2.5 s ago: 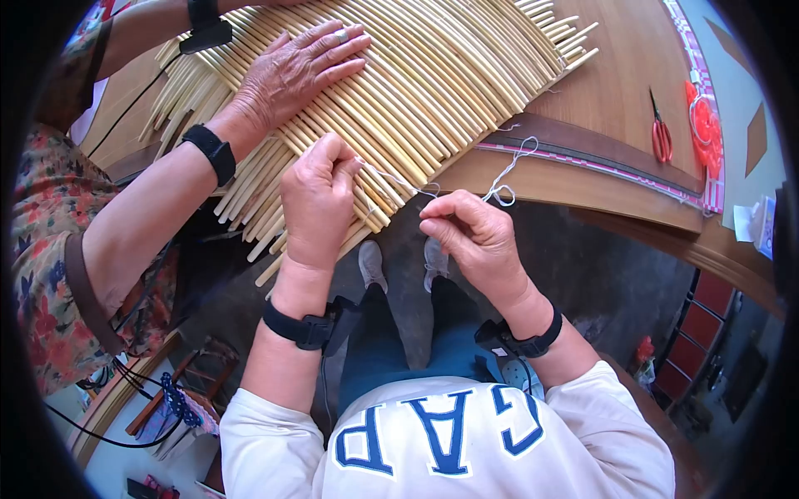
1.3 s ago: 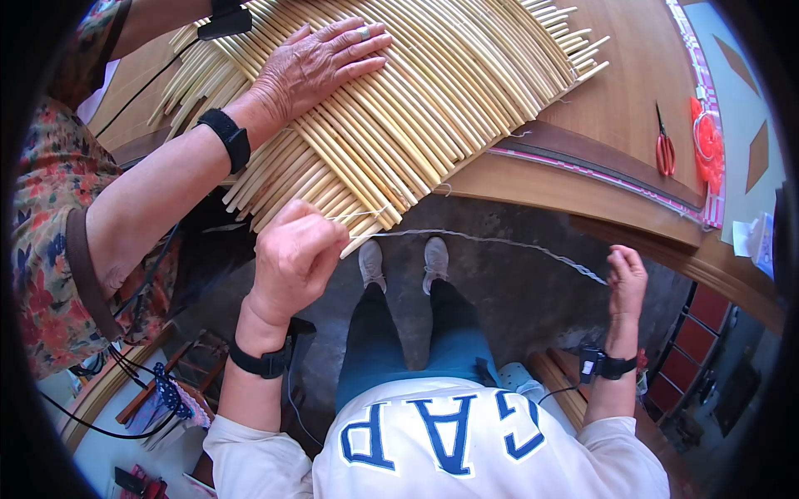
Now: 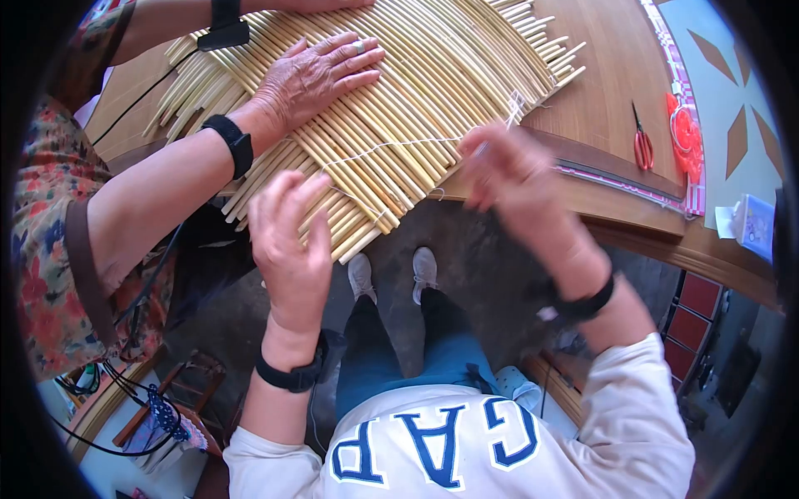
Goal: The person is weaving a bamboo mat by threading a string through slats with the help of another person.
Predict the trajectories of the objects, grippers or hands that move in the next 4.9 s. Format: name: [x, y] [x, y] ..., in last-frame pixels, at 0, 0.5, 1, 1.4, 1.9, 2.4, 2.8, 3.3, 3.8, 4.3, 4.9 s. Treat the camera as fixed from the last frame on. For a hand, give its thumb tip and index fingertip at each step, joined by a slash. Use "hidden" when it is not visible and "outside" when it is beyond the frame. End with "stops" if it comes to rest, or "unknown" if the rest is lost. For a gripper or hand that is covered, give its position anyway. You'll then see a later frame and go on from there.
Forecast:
white string with needle: [431, 141] [462, 144] [465, 145] [462, 144] [459, 143] [458, 144] [458, 145] [457, 144] [455, 144] [456, 146] [462, 151]
left hand: [312, 210]/[317, 172] [366, 209]/[362, 203] [367, 202]/[361, 198] [369, 200]/[358, 196] [361, 196]/[356, 193] [365, 193]/[356, 193] [368, 189]/[353, 188] [363, 186]/[348, 173] [358, 182]/[345, 171] [359, 183]/[343, 175] [366, 204]/[349, 200]
right hand: [467, 154]/[464, 150] [405, 246]/[409, 242] [398, 235]/[407, 230] [408, 236]/[407, 232] [396, 225]/[408, 226] [399, 228]/[404, 226] [399, 221]/[410, 220] [398, 228]/[409, 225] [404, 222]/[407, 214] [400, 221]/[404, 213] [399, 227]/[406, 212]

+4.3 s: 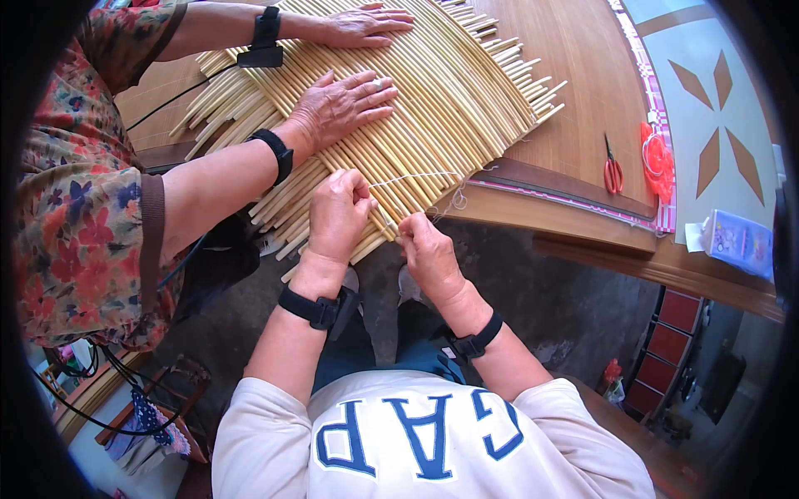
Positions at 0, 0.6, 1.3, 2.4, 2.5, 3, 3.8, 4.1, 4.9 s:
white string with needle: [452, 175] [456, 179] [446, 178] [440, 248] [435, 239] [428, 230] [418, 250] [397, 258] [470, 257]
left hand: [374, 200]/[363, 193] [377, 217]/[364, 214] [376, 218]/[363, 211] [381, 223]/[377, 214] [382, 223]/[377, 214] [383, 222]/[377, 215] [382, 221]/[375, 213] [383, 221]/[376, 213] [383, 221]/[382, 218]
right hand: [404, 232]/[408, 226] [404, 237]/[410, 225] [386, 205]/[392, 203] [479, 226]/[483, 223] [465, 201]/[468, 198] [448, 218]/[446, 224] [427, 231]/[444, 218] [388, 235]/[394, 220] [522, 297]/[525, 259]

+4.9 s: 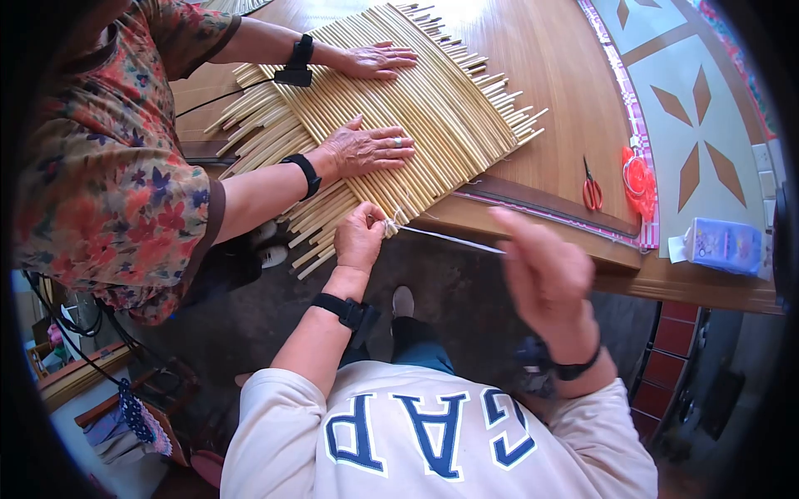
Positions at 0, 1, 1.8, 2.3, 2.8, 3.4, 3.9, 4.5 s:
white string with needle: [449, 238] [594, 198] [527, 171] [522, 172] stops
red-handled scissors: [591, 186] [591, 186] [591, 186] [592, 189] [433, 233] [415, 230] [417, 232] [416, 237]
left hand: [381, 219]/[380, 216] [382, 218]/[379, 216] [394, 211]/[388, 213] [397, 193]/[390, 192] [401, 194]/[393, 192] [405, 202]/[402, 196] [401, 192]/[398, 190] [376, 187]/[378, 172]

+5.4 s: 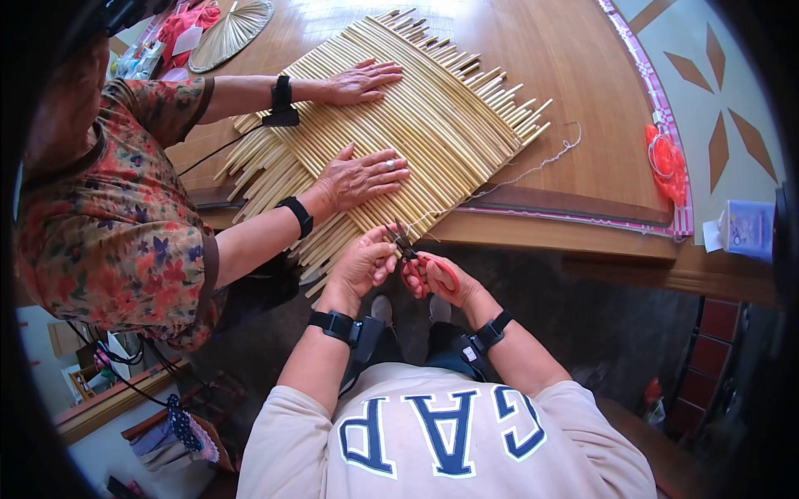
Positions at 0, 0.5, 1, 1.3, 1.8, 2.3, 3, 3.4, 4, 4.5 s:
white string with needle: [512, 181] [509, 184] [508, 186] [512, 185] [516, 185] [535, 152] [543, 175] [571, 153] [587, 145] [614, 128]
red-handled scissors: [415, 257] [423, 254] [419, 252] [425, 252] [570, 178] [595, 181] stops
left hand: [393, 241]/[401, 228] [399, 233]/[406, 247] [394, 229]/[402, 244] [397, 232]/[406, 244] [396, 238]/[407, 243] [408, 234]/[414, 239] [406, 323]/[420, 322] [437, 304]/[448, 309] [441, 238]/[407, 217] [491, 157]/[460, 123]
right hand: [429, 257]/[408, 267] [436, 244]/[418, 266] [428, 243]/[418, 267] [438, 246]/[435, 266] [570, 181]/[582, 179] [604, 160]/[610, 155] [597, 91]/[596, 90] [629, 54]/[626, 53] [709, 39]/[706, 40] [617, 52]/[617, 53]

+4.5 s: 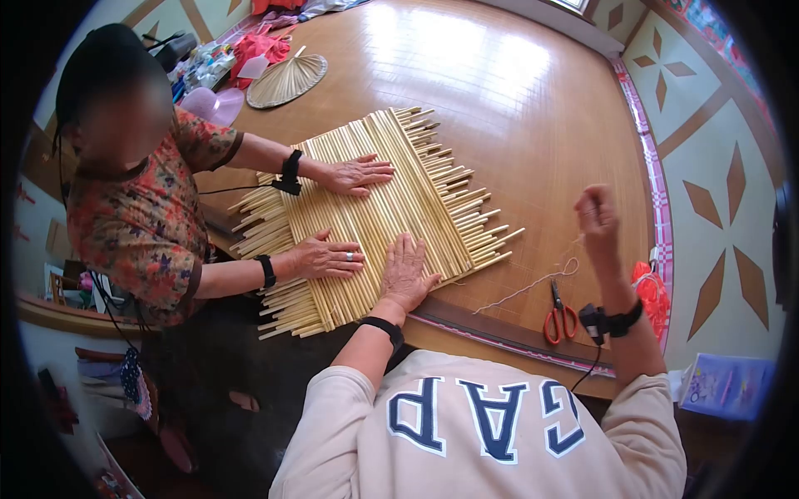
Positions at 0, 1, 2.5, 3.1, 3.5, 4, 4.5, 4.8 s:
white string with needle: [549, 277] [562, 266] [551, 251] [553, 253] [552, 253] [555, 253] [546, 255] [544, 254]
left hand: [438, 273]/[419, 236] [434, 268]/[414, 228] [433, 263]/[404, 219] [411, 301]/[387, 263] [418, 305]/[393, 266] unknown
right hand: [583, 194]/[583, 195] [437, 237]/[439, 235] [416, 232]/[414, 236] [413, 238]/[413, 240] [411, 237]/[409, 239] [410, 233]/[408, 236] [390, 252]/[387, 256] [384, 254]/[380, 258]

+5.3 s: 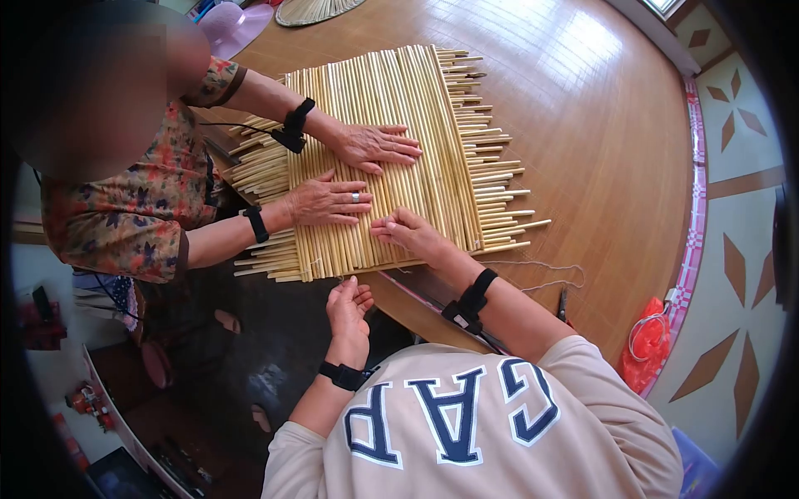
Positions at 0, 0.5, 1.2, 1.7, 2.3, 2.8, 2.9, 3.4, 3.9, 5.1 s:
white string with needle: [559, 268] [565, 267] [564, 259] [559, 245] [556, 246] [557, 252] [557, 253] [556, 240] [554, 270] [557, 277]
left hand: [352, 274]/[353, 277] [395, 261]/[388, 242] [388, 111]/[382, 101] [373, 92]/[358, 70] [375, 95]/[362, 73] [366, 82]/[343, 60] [364, 87]/[338, 67] [356, 88]/[342, 72] [375, 263]/[374, 240] [373, 272]/[377, 251]
right hand: [387, 220]/[383, 223] [389, 217]/[384, 221] [392, 220]/[386, 226] [392, 220]/[386, 226] [396, 222]/[390, 228] [397, 226]/[391, 232] [396, 227]/[391, 232] [390, 229]/[385, 235] [390, 230]/[388, 234] [388, 260]/[390, 255]

